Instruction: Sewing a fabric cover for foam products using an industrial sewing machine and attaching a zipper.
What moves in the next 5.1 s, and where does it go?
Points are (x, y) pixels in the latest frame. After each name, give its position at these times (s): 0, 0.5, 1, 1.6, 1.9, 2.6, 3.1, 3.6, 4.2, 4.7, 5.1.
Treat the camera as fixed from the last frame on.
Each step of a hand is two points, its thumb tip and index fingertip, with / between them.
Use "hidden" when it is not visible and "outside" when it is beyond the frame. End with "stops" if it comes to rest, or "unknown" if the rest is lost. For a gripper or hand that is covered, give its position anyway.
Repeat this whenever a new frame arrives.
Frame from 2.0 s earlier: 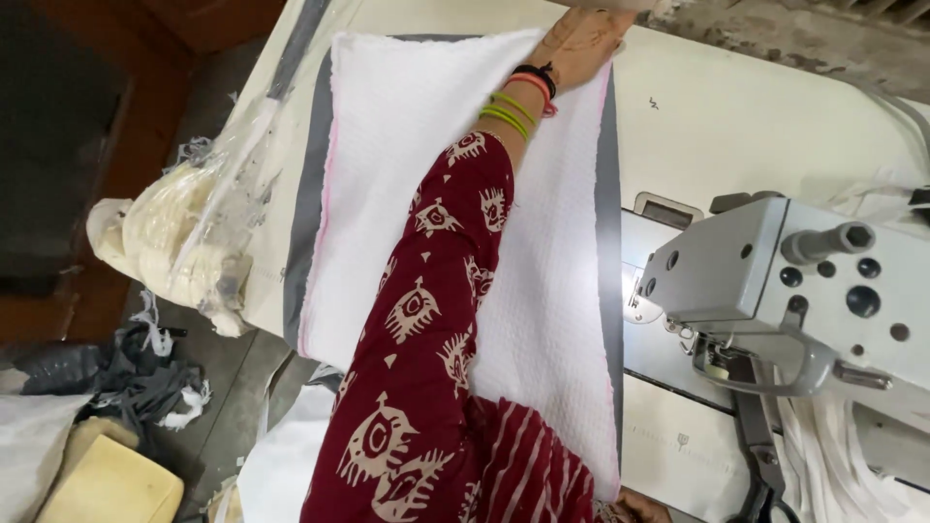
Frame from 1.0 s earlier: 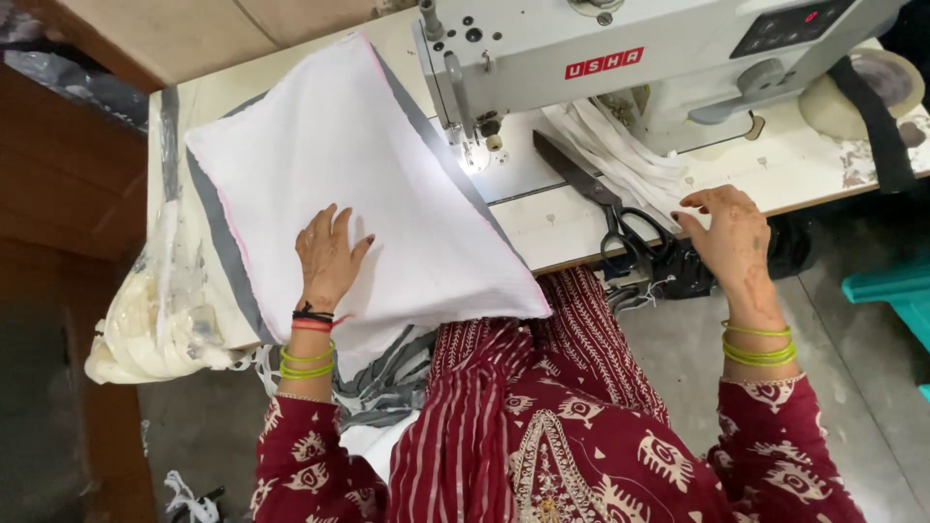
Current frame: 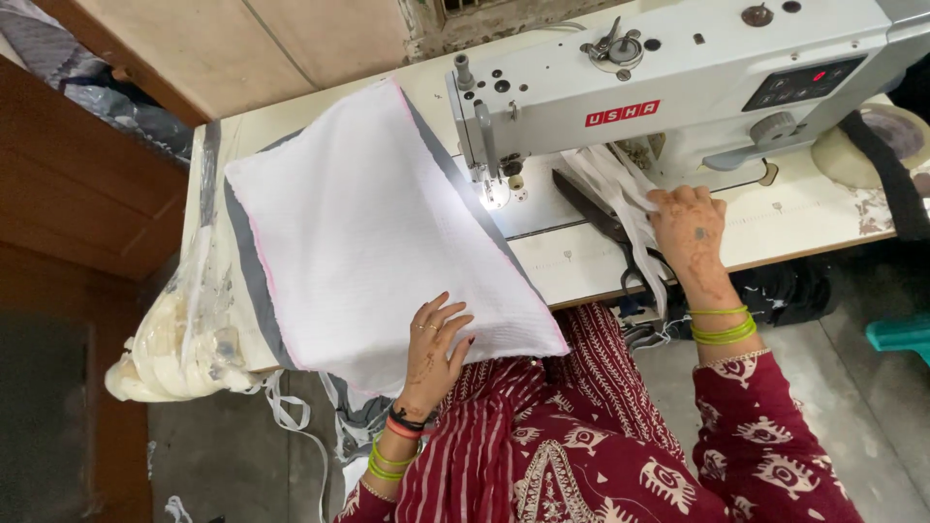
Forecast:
bunch of white zippers: (622, 196) (632, 206) (628, 243) (572, 280) (541, 333) (472, 305) (488, 305) (440, 311) (435, 301) (442, 305) (463, 300)
left hand: (470, 337)/(470, 319) (474, 348)/(477, 331) (552, 363)/(560, 344) (573, 272)/(598, 265) (519, 232)/(534, 219) (359, 240)/(368, 232) (335, 246)/(318, 229) (410, 278)/(407, 263) (547, 328)/(560, 317) (551, 331)/(565, 312) (545, 335)/(566, 331)
right hand: (647, 220)/(652, 195) (667, 249)/(668, 233) (657, 329)/(662, 300) (611, 359)/(606, 350) (662, 427)/(655, 423) (655, 351)/(650, 348) (652, 347)/(647, 339) (628, 341)/(625, 330) (585, 324)/(586, 300) (582, 320)/(581, 310) (626, 294)/(618, 278)

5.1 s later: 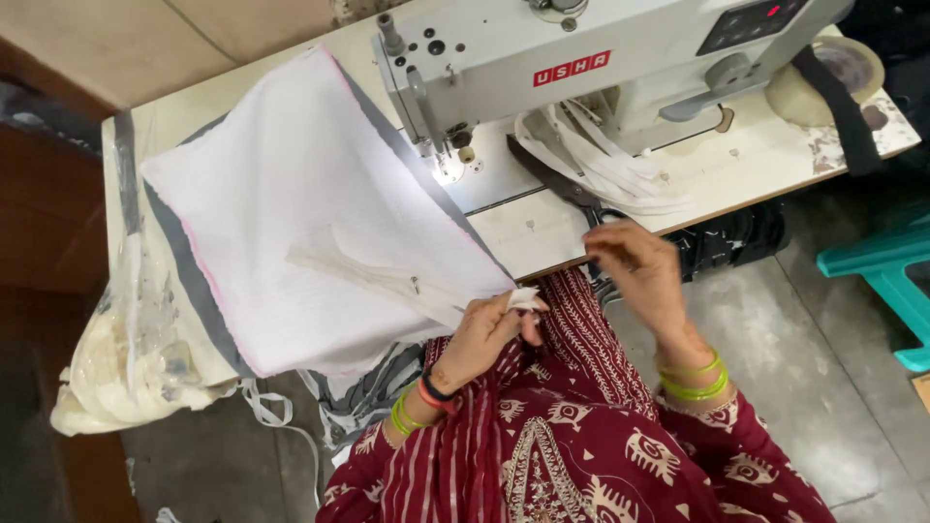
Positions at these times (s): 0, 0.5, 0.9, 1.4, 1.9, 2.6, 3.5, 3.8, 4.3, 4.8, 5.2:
bunch of white zippers: (424, 291) (395, 282) (418, 298) (433, 289) (399, 262) (425, 311) (409, 269) (439, 315) (446, 302) (428, 282) (398, 266)
left hand: (521, 307)/(543, 300) (452, 280)/(473, 263) (512, 283)/(535, 282) (502, 293)/(519, 301) (436, 286)/(459, 291) (500, 288)/(523, 308) (452, 276)/(473, 276) (486, 270)/(508, 279) (509, 290)/(528, 302) (478, 286)/(499, 299) (410, 266)/(439, 271)
right hand: (599, 254)/(591, 239) (652, 216)/(651, 211) (534, 295)/(529, 285) (572, 232)/(570, 221) (640, 191)/(647, 187) (525, 280)/(514, 269) (574, 229)/(571, 225) (522, 347)/(510, 342) (539, 238)/(536, 222) (650, 170)/(654, 162) (545, 250)/(543, 241)

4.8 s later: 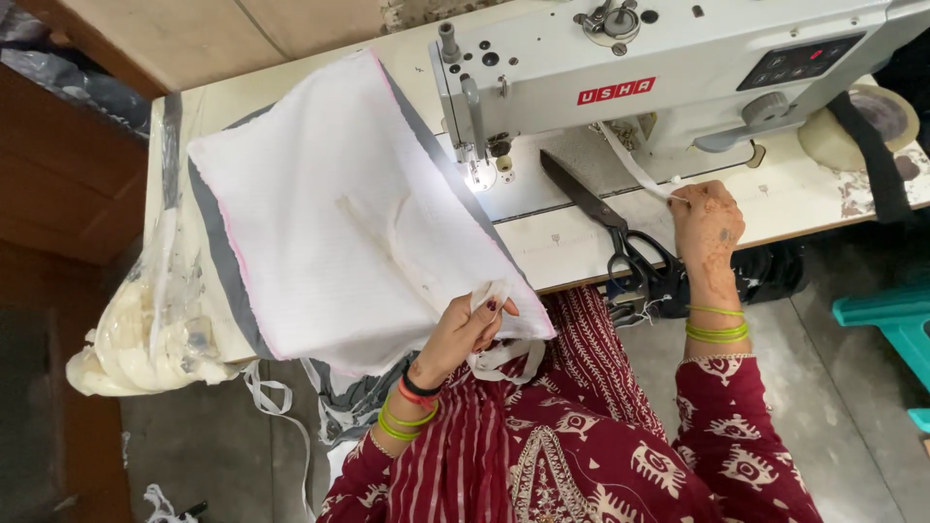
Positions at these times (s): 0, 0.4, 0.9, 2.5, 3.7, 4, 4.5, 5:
bunch of white zippers: (443, 291) (416, 272) (398, 285) (359, 217) (380, 273) (374, 271) (434, 277) (472, 271)
left hand: (493, 300)/(512, 315) (428, 274)/(455, 281) (411, 278)/(438, 280) unknown
right hand: (671, 204)/(677, 197) (562, 272)/(561, 263) (552, 356)/(538, 348) (459, 274)/(445, 275) (477, 258)/(478, 248) (486, 254)/(490, 246) (629, 246)/(633, 230) (618, 272)/(637, 262)

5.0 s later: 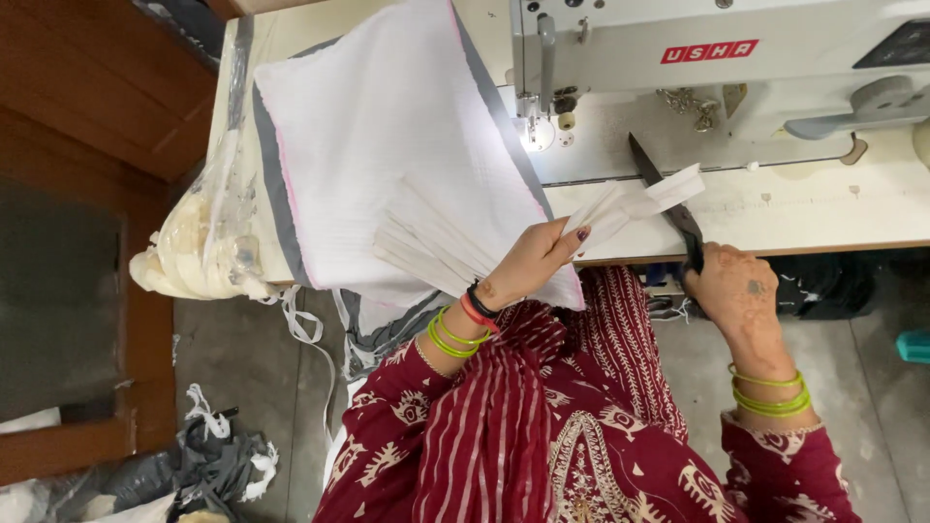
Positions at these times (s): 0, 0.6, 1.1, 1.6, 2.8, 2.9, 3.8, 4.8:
black tailor's scissors: (686, 225) (688, 354) (705, 349) (692, 343) (682, 336) (681, 341) (683, 336) (696, 166)
bunch of white zippers: (530, 244) (609, 266) (626, 280) (628, 297) (659, 296) (666, 300) (660, 289) (482, 311)
left hand: (586, 230)/(578, 249) (663, 256)/(663, 237) (659, 307)/(709, 292) (670, 310)/(681, 293) (670, 300)/(678, 287) (670, 302)/(675, 287) (667, 298)/(669, 288) (482, 314)/(491, 316)
right hand: (686, 269)/(710, 261) (684, 397)/(671, 382) (694, 414)/(673, 367) (679, 402)/(676, 364) (658, 380)/(657, 383) (657, 382)/(655, 388) (658, 388)/(652, 396) (703, 204)/(724, 192)

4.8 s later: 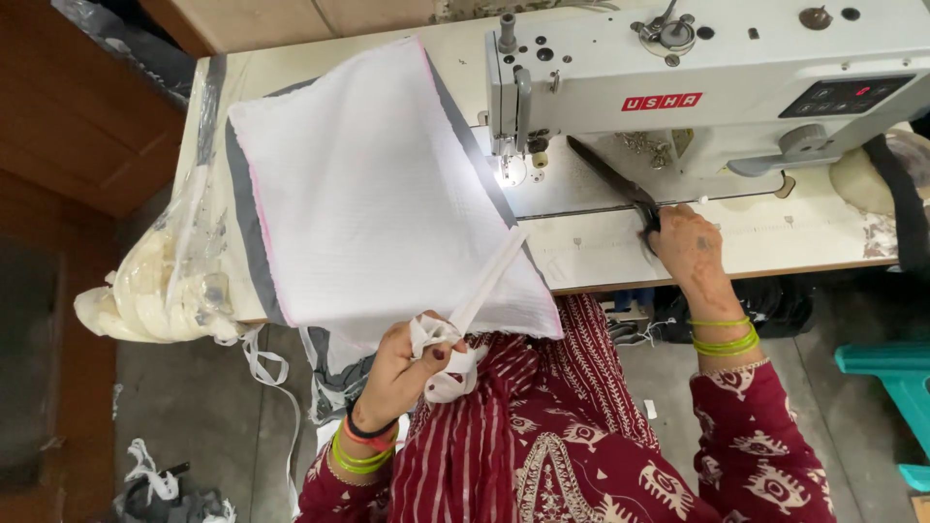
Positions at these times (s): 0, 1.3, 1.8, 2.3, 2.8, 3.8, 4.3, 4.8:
white fabric panel with grey backing: (375, 200) (375, 200) (375, 200) (375, 200) (366, 259) (384, 247) stops
bunch of white zippers: (448, 341) (672, 196) (643, 198) stops
white zipper strip: hidden hidden (684, 196) (688, 224) (604, 280) (477, 229) (488, 216) (494, 206)
left hand: (449, 345)/(458, 347) (591, 157)/(588, 142) (542, 277)/(556, 252) (391, 269)/(374, 246) (404, 315)/(384, 294) (406, 131)/(407, 133) (432, 127)/(429, 124) (443, 141)/(439, 145)
right hand: (648, 232)/(665, 221) (715, 225)/(726, 201) (711, 207)/(716, 209) (726, 255)/(722, 250) (594, 280)/(585, 284) (527, 284)/(526, 286) (531, 274)/(522, 251) (531, 261)/(525, 240)

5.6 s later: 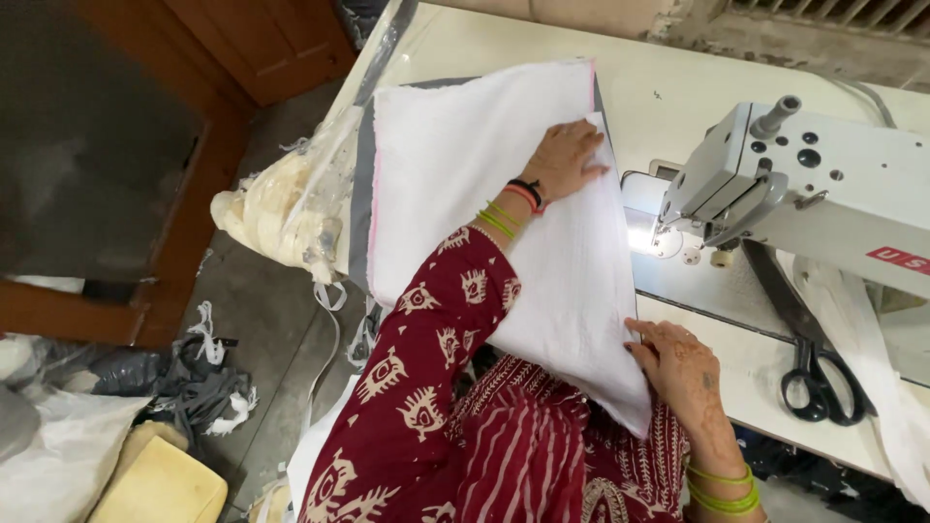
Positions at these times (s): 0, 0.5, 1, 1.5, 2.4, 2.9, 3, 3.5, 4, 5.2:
white fabric panel with grey backing: (501, 232) (493, 260) (495, 263) (491, 263) (497, 267) (498, 264) (499, 266) (510, 249) (517, 239) (510, 222)
white zipper strip: (618, 247) (613, 320) (610, 330) (610, 330) (616, 324) (616, 324) (617, 326) (622, 337) (628, 327) (632, 282)
left hand: (600, 165)/(596, 146) (607, 304)/(625, 263) (607, 311)/(625, 274) (606, 314)/(630, 269) (609, 310)/(634, 263) (609, 308)/(633, 261) (610, 309)/(634, 262) (601, 292)/(634, 258) (640, 297)/(648, 261) (642, 263)/(641, 209)
right hand: (631, 347)/(632, 324) (653, 329)/(653, 306) (640, 282)/(634, 256) (644, 281)/(640, 253) (884, 347)/(884, 321) (856, 428)/(852, 405) (879, 399)/(873, 376) (838, 422)/(829, 403) (617, 389)/(617, 377) (606, 380)/(599, 377)

